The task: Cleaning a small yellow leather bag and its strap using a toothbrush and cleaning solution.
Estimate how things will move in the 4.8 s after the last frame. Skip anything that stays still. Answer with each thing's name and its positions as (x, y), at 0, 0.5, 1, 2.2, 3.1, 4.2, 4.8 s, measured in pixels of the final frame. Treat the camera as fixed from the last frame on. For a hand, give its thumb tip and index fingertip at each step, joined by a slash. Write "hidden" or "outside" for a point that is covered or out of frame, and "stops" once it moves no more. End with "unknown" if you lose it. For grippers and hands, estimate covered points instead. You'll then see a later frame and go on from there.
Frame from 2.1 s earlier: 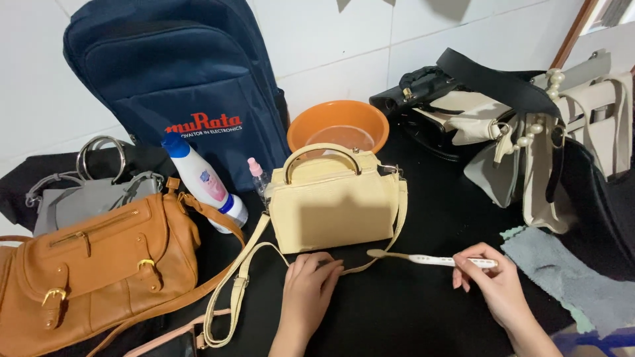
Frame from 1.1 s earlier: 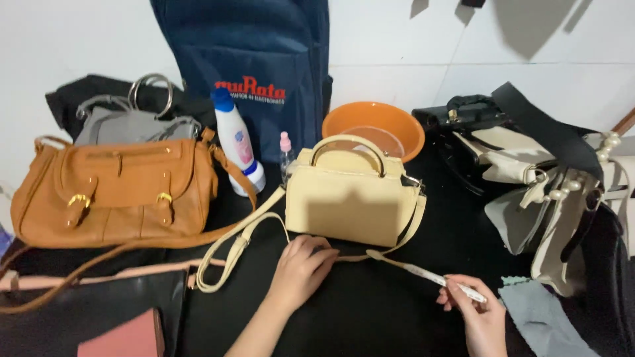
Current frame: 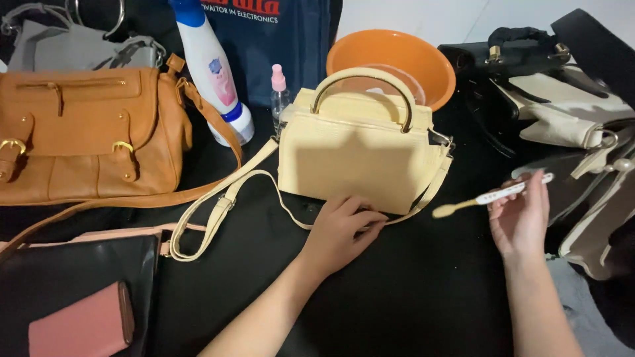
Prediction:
white toothbrush: (492, 196) (500, 189) (490, 195) (507, 202) (510, 221) (498, 234) (498, 233)
yellow handbag's shoulder strap: (308, 227) (306, 228) (305, 226) (305, 227) (308, 247) stops
left hand: (380, 220)/(383, 218) (377, 229)/(378, 227) (376, 225)/(373, 224) (378, 235)/(367, 232) (382, 243)/(371, 242) stops
right hand: (536, 170)/(519, 181) (540, 172)/(535, 181) (529, 172)/(523, 184) (534, 190)/(546, 208) (554, 222)/(529, 219) (535, 219)/(507, 237) (537, 218)/(505, 233)

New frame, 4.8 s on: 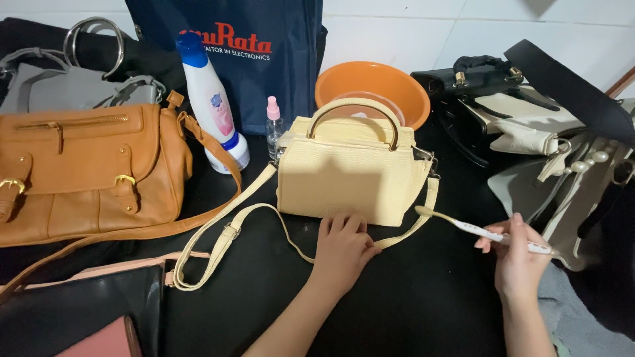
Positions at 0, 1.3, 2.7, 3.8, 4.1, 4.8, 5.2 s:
white toothbrush: (482, 232) (465, 247) (488, 224) (459, 277) (450, 279) (450, 279) (420, 286)
yellow handbag's shoulder strap: (311, 261) (310, 261) (310, 261) (310, 260) (310, 261) (303, 251) (302, 251)
left hand: (379, 250)/(370, 248) (378, 249)/(368, 248) (377, 249)/(368, 249) (378, 248)/(369, 248) (378, 251)/(371, 252) (365, 255)/(357, 251) (364, 254)/(356, 249)
right hand: (513, 215)/(488, 231) (473, 232)/(475, 249) (493, 222)/(503, 233) (462, 271)/(471, 289) (457, 276)/(463, 290) (455, 277)/(463, 291) (420, 281)/(430, 294)

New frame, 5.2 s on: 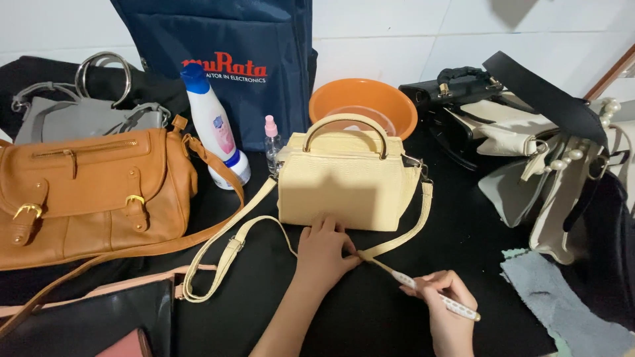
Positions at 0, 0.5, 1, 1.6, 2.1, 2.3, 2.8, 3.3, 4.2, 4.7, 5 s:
white toothbrush: (417, 286) (447, 276) (479, 242) (470, 230) (465, 227) (466, 238) (464, 262) (438, 277) (452, 224) (412, 202) (387, 206)
yellow handbag's shoulder strap: (303, 259) (302, 259) (303, 258) (302, 258) (302, 258) (302, 257) (303, 258) (302, 258) (303, 257) (317, 267) (317, 267)
left hand: (362, 258)/(354, 254) (361, 260)/(352, 254) (361, 260)/(352, 253) (360, 260)/(352, 253) (360, 260)/(352, 253) (360, 260)/(352, 253) (361, 259)/(352, 253) (362, 258)/(352, 253) (362, 246)/(355, 249) (284, 200)/(291, 210) (267, 207)/(282, 206)
right hand: (417, 281)/(427, 293) (450, 273)/(459, 284) (479, 242)/(490, 251) (473, 229)/(480, 233) (469, 226)/(479, 225) (471, 237)/(480, 236) (471, 257)/(465, 258) (439, 289)/(442, 276) (462, 243)/(466, 233) (417, 219)/(426, 207) (395, 220)/(397, 209)

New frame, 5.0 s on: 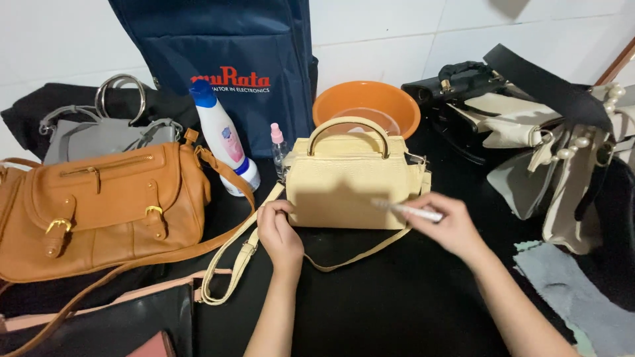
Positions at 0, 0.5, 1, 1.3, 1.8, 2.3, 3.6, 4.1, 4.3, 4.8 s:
white toothbrush: (392, 206) (390, 202) (350, 228) (316, 213) (306, 246) (262, 235) (313, 313) (302, 289) (309, 295) (297, 284)
yellow handbag's shoulder strap: (325, 270) (325, 270) (325, 270) (325, 270) (325, 270) (325, 270) (328, 260) (329, 251) (332, 250) (333, 246)
left hand: (275, 214)/(289, 211) (277, 205)/(295, 217) (377, 236)/(370, 241) (331, 226)/(339, 238) (307, 249)/(320, 273) (258, 245)/(272, 252) (305, 336)/(308, 316) (295, 309)/(293, 290) (298, 315)/(295, 293) (294, 308)/(291, 286)
right hand: (401, 220)/(402, 209) (403, 219)/(404, 207) (374, 249)/(372, 235) (382, 246)/(383, 229) (435, 189)/(436, 189) (427, 191)/(426, 194) (359, 257)/(358, 262) (364, 256)/(362, 266) (367, 255)/(364, 264) (364, 260)/(355, 255)

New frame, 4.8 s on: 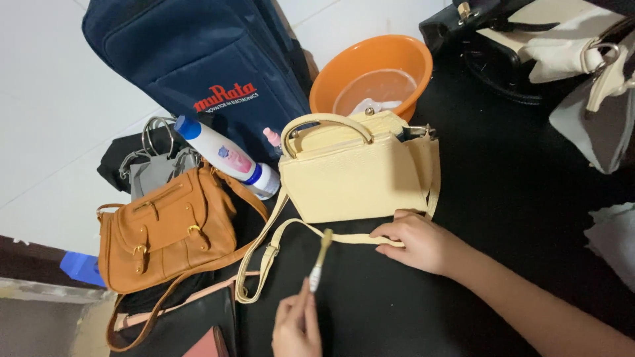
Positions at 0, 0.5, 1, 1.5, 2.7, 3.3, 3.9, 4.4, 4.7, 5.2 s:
white toothbrush: (315, 278) (311, 277) (307, 273) (291, 271) (292, 295) (303, 297) (360, 281) (350, 268) (376, 270) (414, 271)
yellow handbag's shoulder strap: (342, 238) (347, 238) (350, 240) (370, 248) (378, 244) (379, 242) (373, 247) (365, 249) stops
left hand: (313, 301)/(310, 280) (311, 300)/(307, 280) (305, 294)/(302, 275) (288, 292)/(285, 276) (291, 314)/(286, 295) (299, 317)/(293, 295) (358, 326)/(351, 283) (279, 287)/(285, 267) (293, 290)/(291, 261) (294, 291)/(291, 262)
right hand: (379, 248)/(373, 243) (380, 249)/(372, 243) (382, 249)/(376, 250) (401, 254)/(403, 258) (375, 253)/(380, 252) (375, 251)/(376, 251) (355, 307)/(349, 315) (365, 282)/(359, 263) (392, 293)/(380, 265) (432, 300)/(418, 269)

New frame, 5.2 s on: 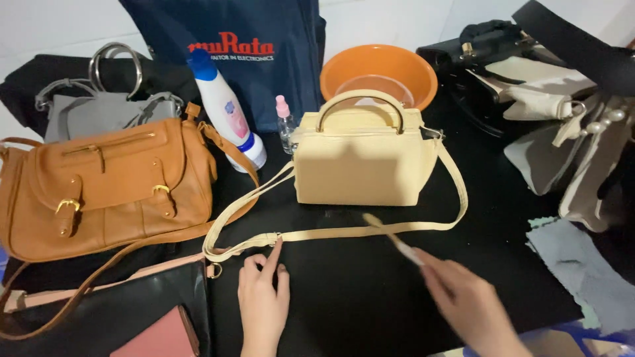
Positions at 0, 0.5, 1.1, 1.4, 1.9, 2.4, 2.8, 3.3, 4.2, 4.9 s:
white toothbrush: (410, 254) (442, 264) (452, 268) (482, 259) (323, 268) (363, 266) (401, 263) (452, 256) (438, 249) (311, 272)
right hand: (426, 279)/(414, 252) (461, 299)/(448, 264) (470, 302)/(461, 268) (494, 293)/(487, 260) (341, 301)/(327, 266) (382, 301)/(369, 265) (420, 297)/(411, 261) (469, 292)/(465, 258) (453, 291)/(446, 257) (325, 313)/(315, 276)

